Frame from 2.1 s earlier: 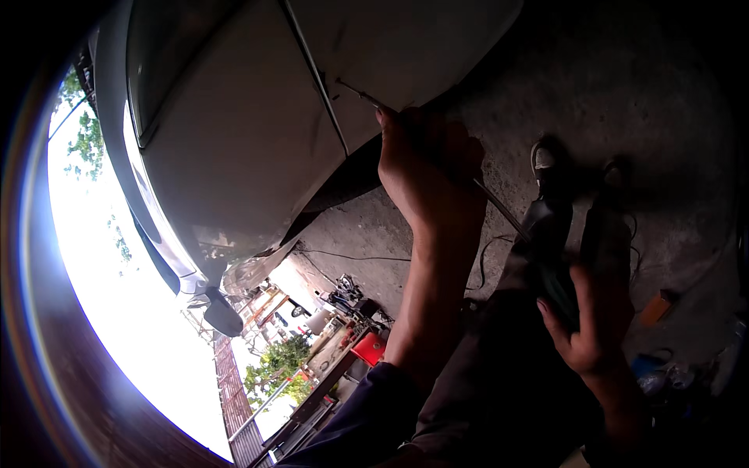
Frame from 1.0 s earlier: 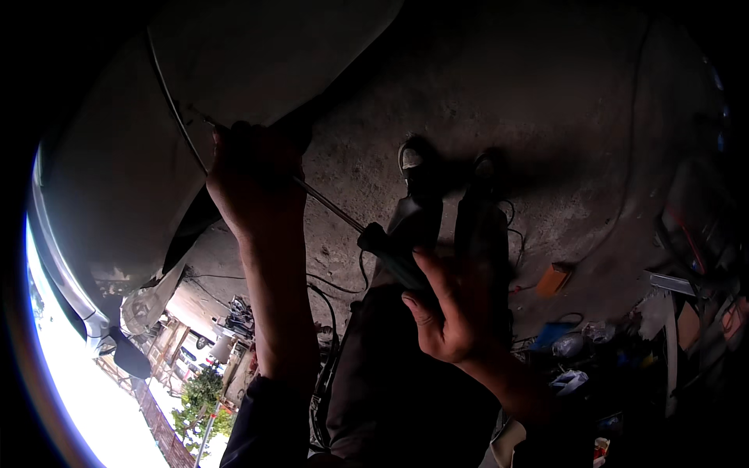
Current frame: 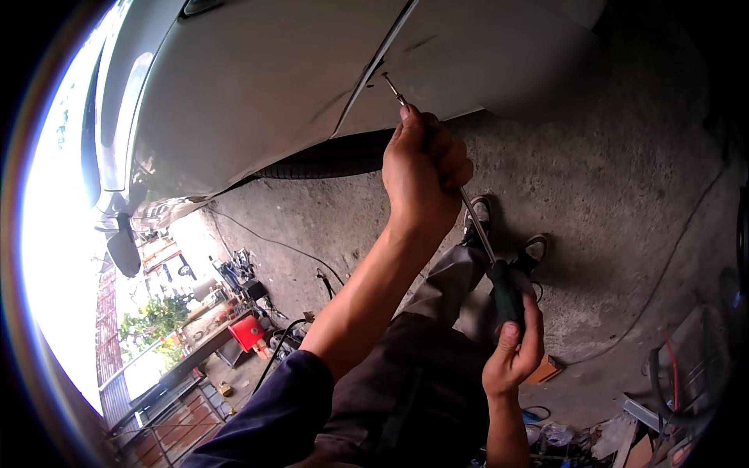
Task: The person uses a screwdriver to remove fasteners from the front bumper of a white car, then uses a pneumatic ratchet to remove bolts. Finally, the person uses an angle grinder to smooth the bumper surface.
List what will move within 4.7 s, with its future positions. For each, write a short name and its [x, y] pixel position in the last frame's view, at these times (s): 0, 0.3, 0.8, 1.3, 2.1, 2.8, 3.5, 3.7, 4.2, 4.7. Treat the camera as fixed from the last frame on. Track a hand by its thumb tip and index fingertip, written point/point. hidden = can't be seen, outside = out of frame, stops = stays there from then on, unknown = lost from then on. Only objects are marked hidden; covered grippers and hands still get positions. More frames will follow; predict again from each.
long screwdriver with dark green handle: [475, 220] [467, 229] [473, 220] [470, 217] [468, 207] [478, 210] [477, 212] [475, 207] [456, 207] [456, 204]
left hand: [403, 107]/[432, 127] [403, 109]/[430, 125] [409, 98]/[434, 113] [403, 95]/[429, 110] [501, 250]/[505, 246] [513, 274]/[518, 253] [507, 275]/[507, 245] [505, 269]/[501, 241] [436, 173]/[476, 167] [433, 170]/[468, 163]
right hand: [521, 320]/[519, 299] [532, 300]/[495, 301] [534, 299]/[499, 297] [539, 297]/[499, 302] [505, 325]/[523, 298] [544, 312]/[506, 306] [553, 307]/[515, 312] [502, 319]/[523, 288] [478, 309]/[492, 288] [488, 311]/[496, 289]

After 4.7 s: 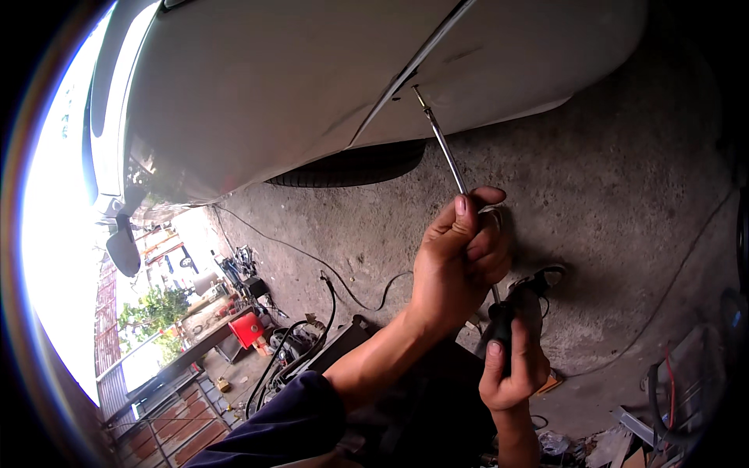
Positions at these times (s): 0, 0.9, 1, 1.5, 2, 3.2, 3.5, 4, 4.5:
long screwdriver with dark green handle: [479, 234] [480, 236] [480, 233] [476, 233] [481, 240] [493, 231] [482, 234] [487, 234] [493, 240]
left hand: [458, 198]/[497, 193] [455, 183]/[493, 170] [457, 187]/[494, 173] [447, 183]/[484, 170] [440, 174]/[478, 164] [528, 308]/[512, 278] [519, 311]/[529, 284] [517, 315]/[518, 275] [524, 315]/[525, 275]
right hand: [502, 344]/[510, 319] [506, 337]/[517, 310] [506, 335]/[518, 307] [499, 348]/[512, 321] [500, 351]/[530, 318] [525, 347]/[538, 320] [547, 334]/[508, 340] [545, 333]/[507, 337] [551, 330]/[505, 331]

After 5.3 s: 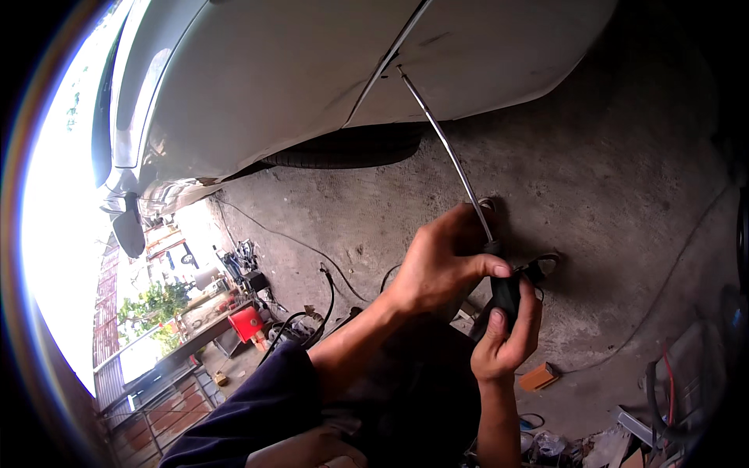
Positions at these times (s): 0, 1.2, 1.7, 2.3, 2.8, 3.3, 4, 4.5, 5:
long screwdriver with dark green handle: [477, 208] [461, 203] [460, 205] [461, 203] [460, 207] [462, 203] [443, 178] [442, 201] [449, 204]
small brass-colored screw: [400, 69] [402, 67] [399, 69] [392, 69] [394, 69] [391, 70] [398, 66] [388, 78] [397, 83]
left hand: [505, 263]/[493, 221] [448, 307]/[440, 289] [446, 309]/[439, 293] [450, 304]/[440, 288] [447, 300]/[439, 286] [448, 277]/[442, 269] [408, 131]/[441, 117] [396, 100]/[415, 85] [402, 98]/[422, 91]
right hand: [520, 311]/[517, 282] [520, 296]/[486, 281] [513, 293]/[508, 277] [491, 299]/[516, 275] [515, 291]/[508, 275] [486, 299]/[508, 270] [450, 292]/[471, 260] [484, 305]/[466, 276] [475, 310]/[485, 282]

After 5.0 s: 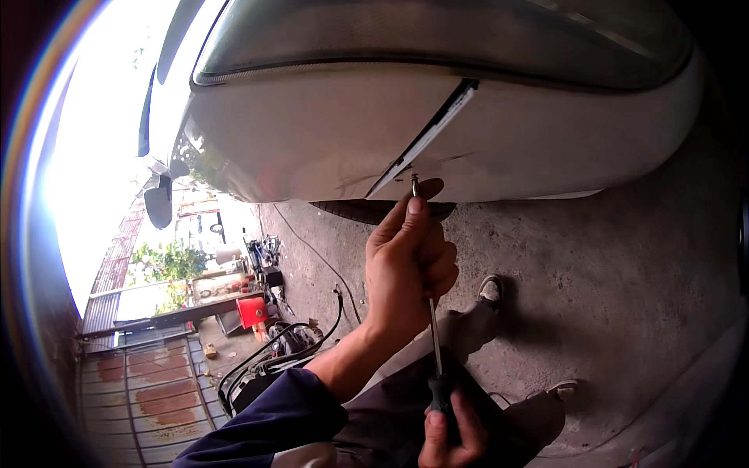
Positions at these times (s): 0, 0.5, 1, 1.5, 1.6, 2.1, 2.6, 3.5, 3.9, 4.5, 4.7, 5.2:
long screwdriver with dark green handle: [433, 322] [435, 314] [441, 314] [452, 314] [457, 311] [462, 306] [473, 307] [473, 304] [471, 302] [470, 303] [469, 307] [477, 309]
small brass-colored screw: [414, 177] [408, 159] [411, 160] [427, 162] [426, 162] [423, 165] [420, 163] stops
left hand: [414, 198]/[443, 189] [414, 175]/[434, 170] [422, 168]/[442, 171] [430, 170]/[463, 173] [437, 219]/[482, 215] [457, 358]/[480, 347] [469, 330]/[487, 332] [467, 312]/[491, 317] [462, 308]/[488, 312] [455, 294]/[486, 296] [455, 293]/[487, 294] [466, 286]/[495, 281]
right hand: [431, 413]/[450, 392] [429, 393]/[459, 366] [462, 385]/[445, 363] [488, 386]/[452, 372] [502, 387]/[460, 380] [445, 417]/[490, 394] [455, 429]/[498, 406] [493, 428]/[477, 394] [464, 422]/[505, 393] [515, 405]/[474, 402] [475, 422]/[504, 393] [490, 423]/[489, 384]

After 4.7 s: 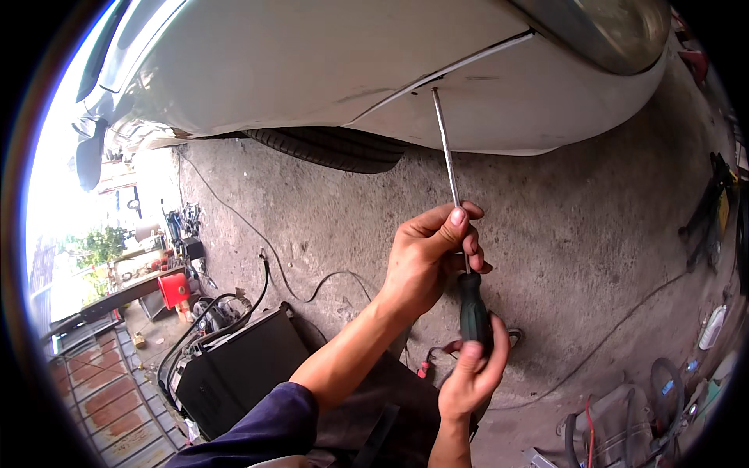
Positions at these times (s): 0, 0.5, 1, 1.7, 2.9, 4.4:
left hand: [456, 209]/[480, 214] [466, 204]/[484, 204] [455, 199]/[476, 197] [452, 188]/[475, 184] [454, 168]/[477, 165] [438, 159]/[459, 156]
right hand: [479, 343]/[491, 318] [495, 340]/[475, 311] [483, 339]/[490, 312] [502, 323]/[457, 330] [516, 325]/[476, 316] [455, 318]/[459, 288]

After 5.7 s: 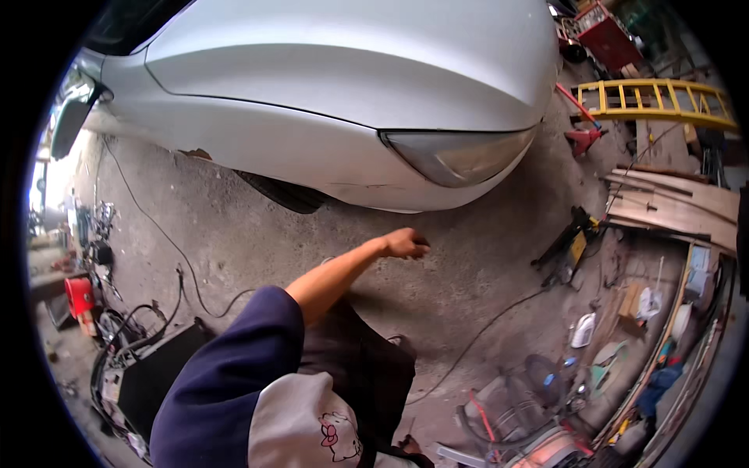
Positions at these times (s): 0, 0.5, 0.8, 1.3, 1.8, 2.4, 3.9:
long screwdriver with dark green handle: hidden [508, 317] [543, 248] [496, 257] [514, 309] [411, 379] [197, 158]
left hand: [419, 244]/[419, 241] [421, 191]/[399, 185] [499, 228]/[503, 220] [458, 394]/[461, 392] [473, 347]/[462, 350] [410, 387]/[419, 368] [387, 300]/[383, 291]
right hand: [410, 428]/[405, 430] [513, 319]/[509, 321] [536, 244]/[535, 245] [521, 259]/[517, 252] [540, 305]/[534, 291] [457, 345]/[453, 337] [183, 158]/[181, 145]

